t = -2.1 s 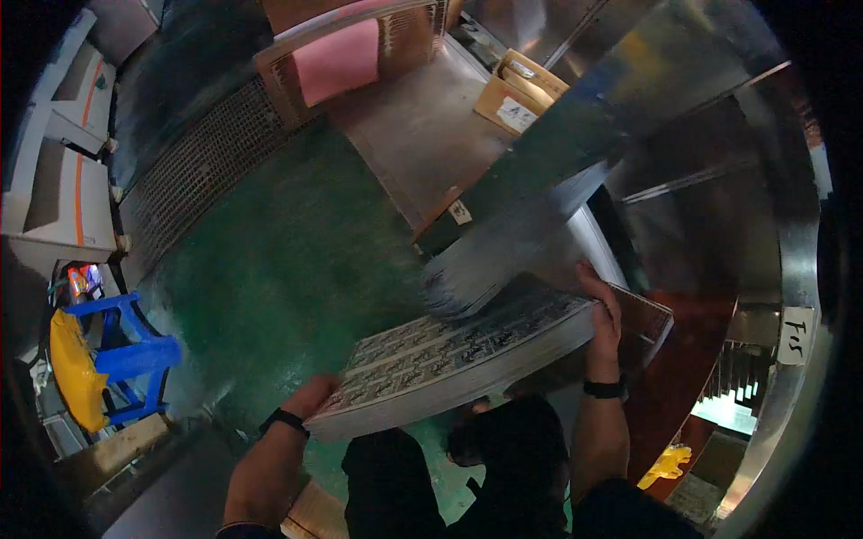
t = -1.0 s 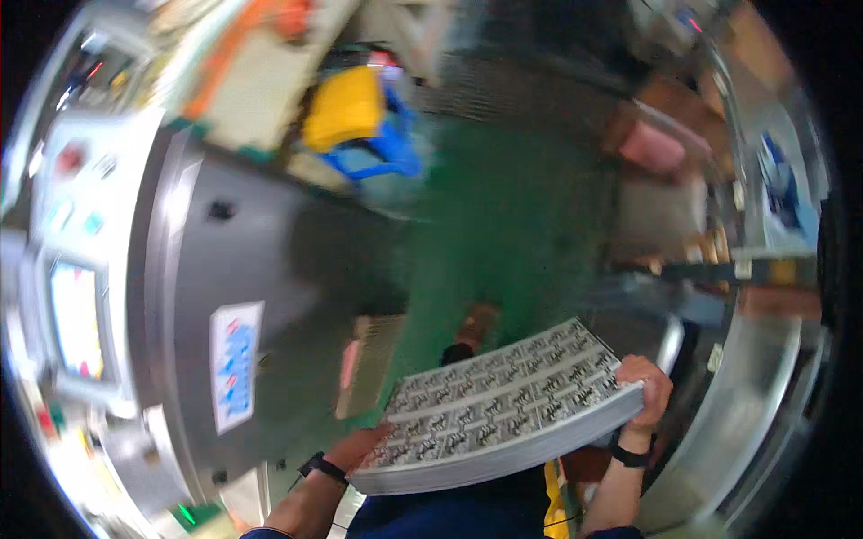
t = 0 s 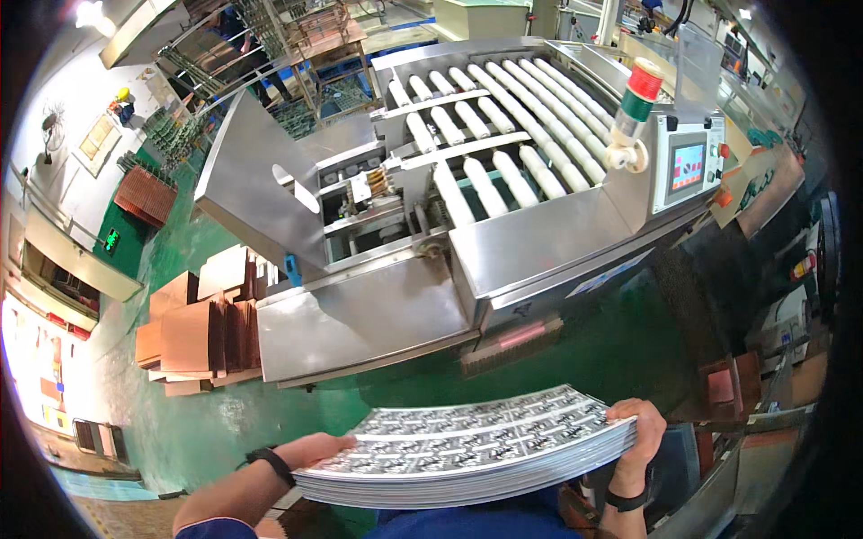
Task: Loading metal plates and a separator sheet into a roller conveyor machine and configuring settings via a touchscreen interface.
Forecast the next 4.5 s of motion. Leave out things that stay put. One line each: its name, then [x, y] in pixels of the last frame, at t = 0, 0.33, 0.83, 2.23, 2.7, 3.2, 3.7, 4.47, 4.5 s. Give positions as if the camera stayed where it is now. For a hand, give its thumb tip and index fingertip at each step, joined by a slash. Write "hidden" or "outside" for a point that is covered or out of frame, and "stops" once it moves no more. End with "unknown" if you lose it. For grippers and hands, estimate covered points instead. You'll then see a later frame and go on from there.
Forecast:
thick stack of printed metal plates: [465, 445] [352, 416] [289, 343] [257, 305] [251, 297] [260, 319] [262, 318] [271, 261] [271, 263]
left hand: [354, 440]/[353, 458] [253, 427]/[252, 443] [233, 359]/[234, 377] [179, 317]/[188, 311] [174, 311]/[187, 312] [170, 351]/[185, 347] [177, 348]/[190, 340] [183, 281]/[195, 287] [183, 283]/[195, 290]
right hand: [645, 413]/[619, 418] [531, 379]/[500, 383] [399, 274]/[394, 292] [394, 235]/[391, 235] [388, 227]/[388, 242] [400, 295]/[398, 295] [408, 279]/[407, 259] [405, 200]/[404, 206] [407, 201]/[406, 209]

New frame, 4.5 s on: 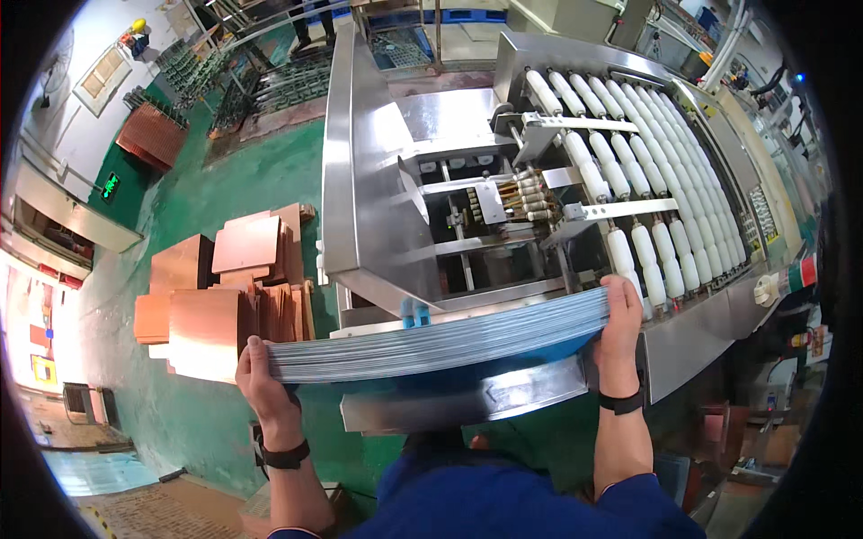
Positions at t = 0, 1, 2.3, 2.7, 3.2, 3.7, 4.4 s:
thick stack of printed metal plates: [438, 348] [479, 407] [455, 400] [443, 412] [438, 425] [492, 445] [568, 293]
left hand: [250, 341]/[272, 350] [257, 390]/[271, 361] [245, 394]/[273, 400] [257, 410]/[284, 411] [263, 425]/[286, 425] [340, 380]/[361, 396] [595, 73]/[572, 105]
right hand: [615, 288]/[604, 291] [663, 367]/[647, 312] [644, 379]/[614, 379] [577, 359]/[566, 380] [557, 390]/[564, 409] [581, 443]/[573, 462] [564, 405]/[543, 416]

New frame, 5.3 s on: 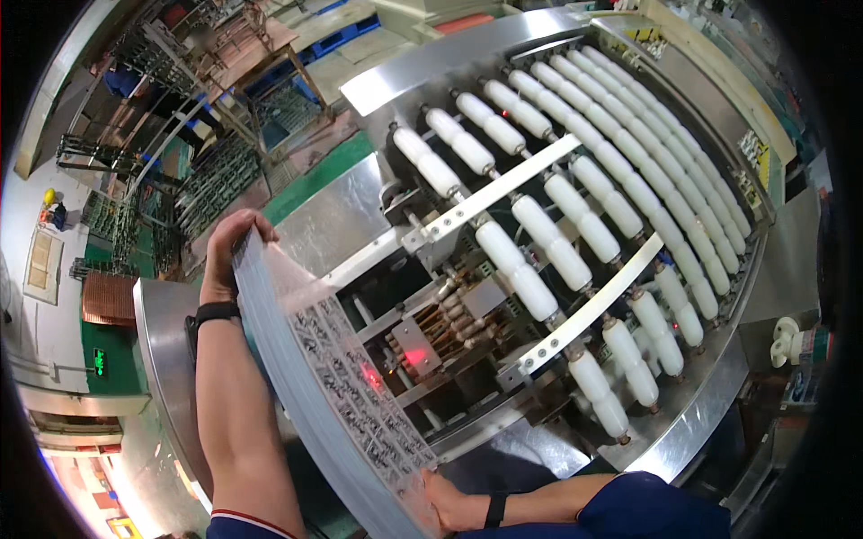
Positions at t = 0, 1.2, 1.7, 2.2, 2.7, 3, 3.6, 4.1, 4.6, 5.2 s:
thick stack of printed metal plates: [344, 398] [320, 401] [335, 363] [341, 378] [347, 361] [311, 424] [320, 393] [310, 396] [322, 407] [332, 512]
left hand: [247, 213]/[264, 230] outside/[181, 519] outside outside/[283, 535] outside outside outside/[364, 523] [394, 536]/[368, 520] [405, 538]/[384, 526] [350, 503]/[312, 494]
right hand: [407, 474]/[391, 482] [402, 468]/[400, 489] [400, 385]/[388, 391] [369, 377]/[374, 358] [365, 379]/[363, 363] [348, 293]/[329, 307] [238, 228]/[238, 227] [225, 250]/[230, 260] [223, 258]/[236, 254] [528, 521]/[486, 508]

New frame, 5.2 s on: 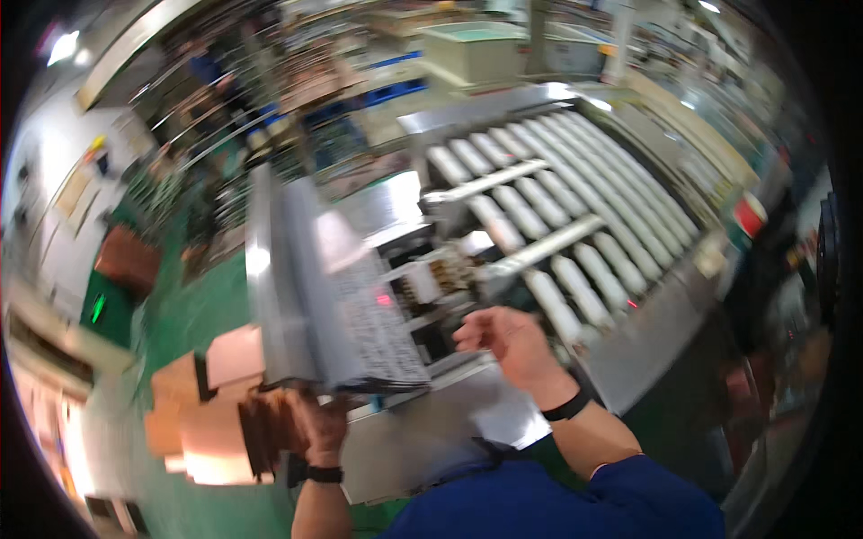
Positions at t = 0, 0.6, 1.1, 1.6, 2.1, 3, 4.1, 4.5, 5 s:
thin stack of blue-backed printed plates: hidden [685, 464] [685, 464] [685, 464] [682, 457] [663, 488] [610, 478] [600, 508] outside
left hand: [338, 393]/[307, 378] [441, 446]/[437, 437] [561, 465]/[556, 456] [585, 438]/[572, 431] [619, 432]/[610, 436] [594, 435]/[595, 431] [612, 525]/[628, 507] outside outside
right hand: [489, 315]/[459, 324] [693, 458]/[675, 459] [674, 492]/[661, 490] [696, 459]/[686, 457] [690, 455]/[681, 459] [651, 483]/[653, 486] [647, 500]/[635, 491] [633, 531]/[624, 515] outside

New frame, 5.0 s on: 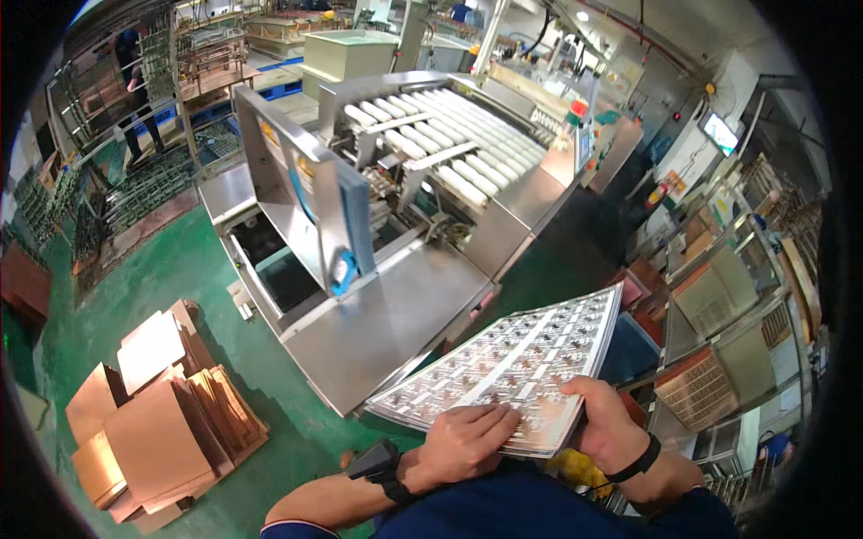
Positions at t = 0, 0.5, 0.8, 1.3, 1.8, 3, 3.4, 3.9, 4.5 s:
thin stack of blue-backed printed plates: [512, 367] [380, 345] [375, 324] [378, 310] [371, 315] [381, 276] [361, 323] [401, 292] [493, 207]
left hand: [493, 447]/[517, 411] [316, 420]/[311, 410] [297, 411]/[291, 408] [245, 420]/[222, 415] [218, 419]/[231, 395] [228, 347]/[248, 347] [259, 377]/[281, 378] [295, 289]/[312, 298] [430, 138]/[430, 161]
right hand: [564, 386]/[540, 371] [346, 358]/[345, 375] [489, 247]/[482, 252] [495, 223]/[453, 222] [471, 225]/[458, 233] [451, 202]/[452, 213] [421, 298]/[403, 279] [480, 297]/[476, 288] [543, 242]/[549, 245]

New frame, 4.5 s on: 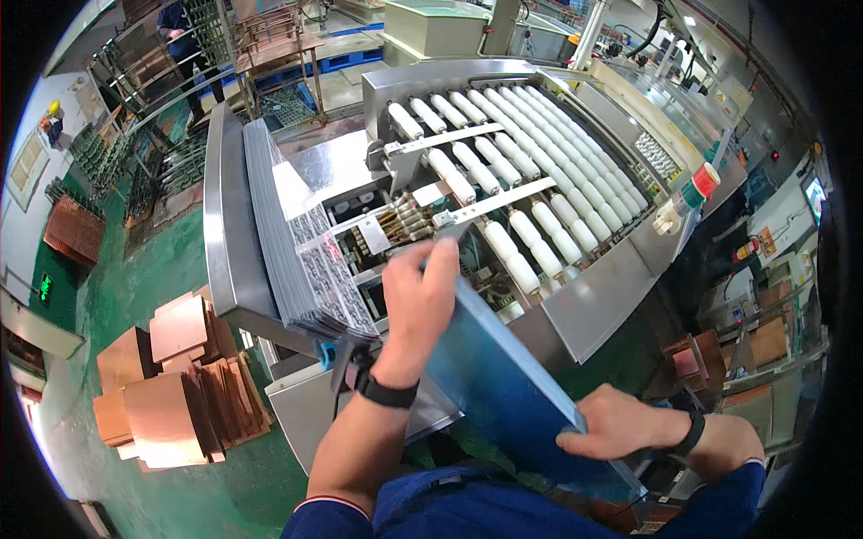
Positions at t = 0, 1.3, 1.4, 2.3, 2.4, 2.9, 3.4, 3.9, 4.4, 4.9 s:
thin stack of blue-backed printed plates: [512, 384] [390, 216] [388, 216] [362, 230] [368, 225] [352, 238] [314, 227] [315, 246] [312, 233] [329, 227]
left hand: [447, 240]/[447, 268] [416, 352]/[423, 353] [410, 352]/[416, 351] [398, 365]/[401, 358] [398, 363]/[402, 356] [392, 368]/[398, 360] [366, 418]/[360, 405] [336, 347]/[313, 305] [324, 334]/[304, 289] [318, 330]/[305, 288]
right hand: [563, 443]/[576, 434] [384, 185]/[401, 195] [380, 185]/[397, 194] [349, 189]/[365, 198] [348, 185]/[365, 195] [331, 193]/[351, 199] [317, 258]/[325, 250] [365, 354]/[354, 307] [354, 346]/[343, 309] [348, 339]/[338, 318]

